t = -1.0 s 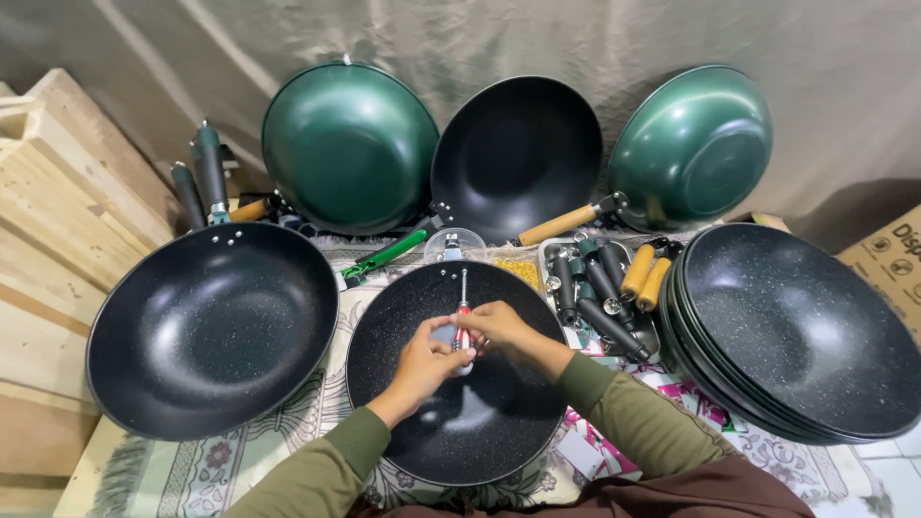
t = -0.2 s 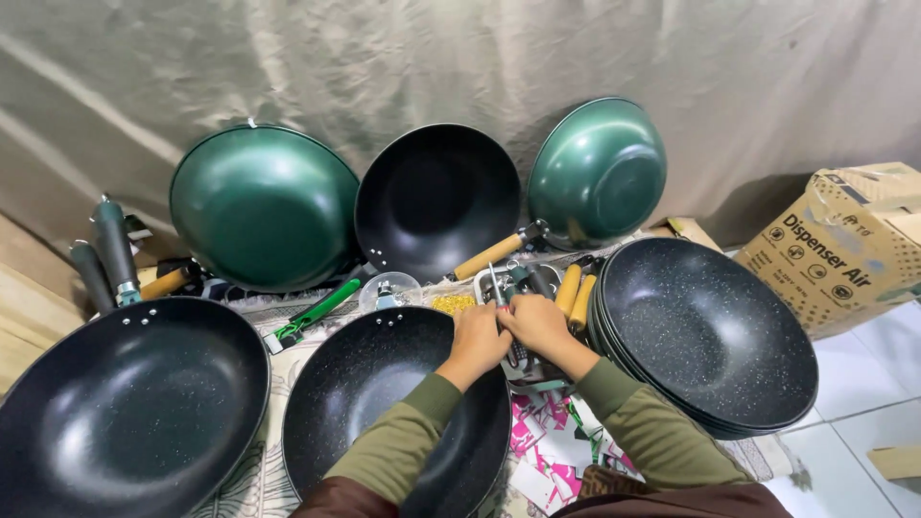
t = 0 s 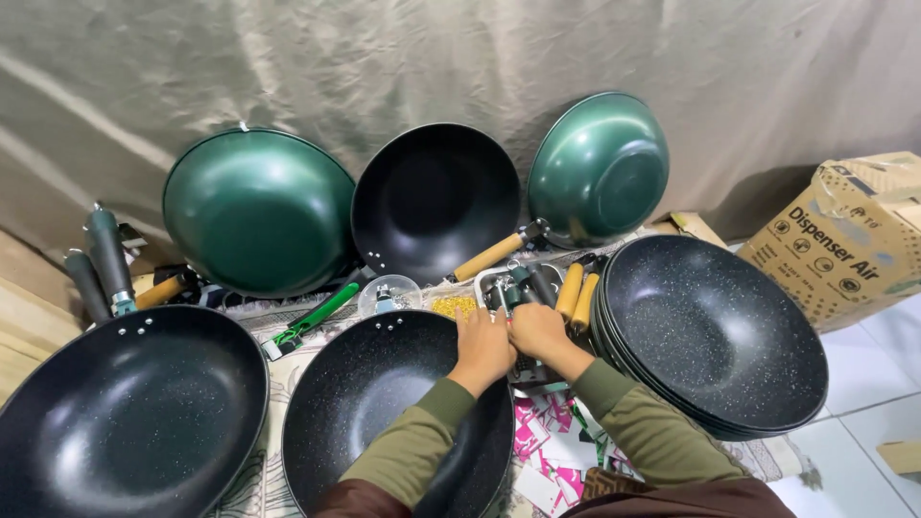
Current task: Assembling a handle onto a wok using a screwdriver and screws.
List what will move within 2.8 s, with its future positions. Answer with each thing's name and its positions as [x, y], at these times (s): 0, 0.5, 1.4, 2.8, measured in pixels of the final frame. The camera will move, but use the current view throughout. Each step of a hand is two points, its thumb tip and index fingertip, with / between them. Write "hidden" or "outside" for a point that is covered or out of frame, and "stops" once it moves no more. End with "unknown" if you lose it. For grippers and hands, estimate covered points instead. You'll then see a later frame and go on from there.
black speckled wok without handle: [397, 422] [397, 422] [395, 444] [391, 451]
black wok handle: [492, 298] [495, 309] [496, 302] [503, 320]
left hand: [505, 343]/[499, 311] [504, 337]/[491, 307] [453, 333]/[425, 300] [501, 335]/[495, 329]
right hand: [504, 322]/[525, 329] [507, 320]/[527, 317] [484, 336]/[484, 342] [519, 327]/[521, 323]

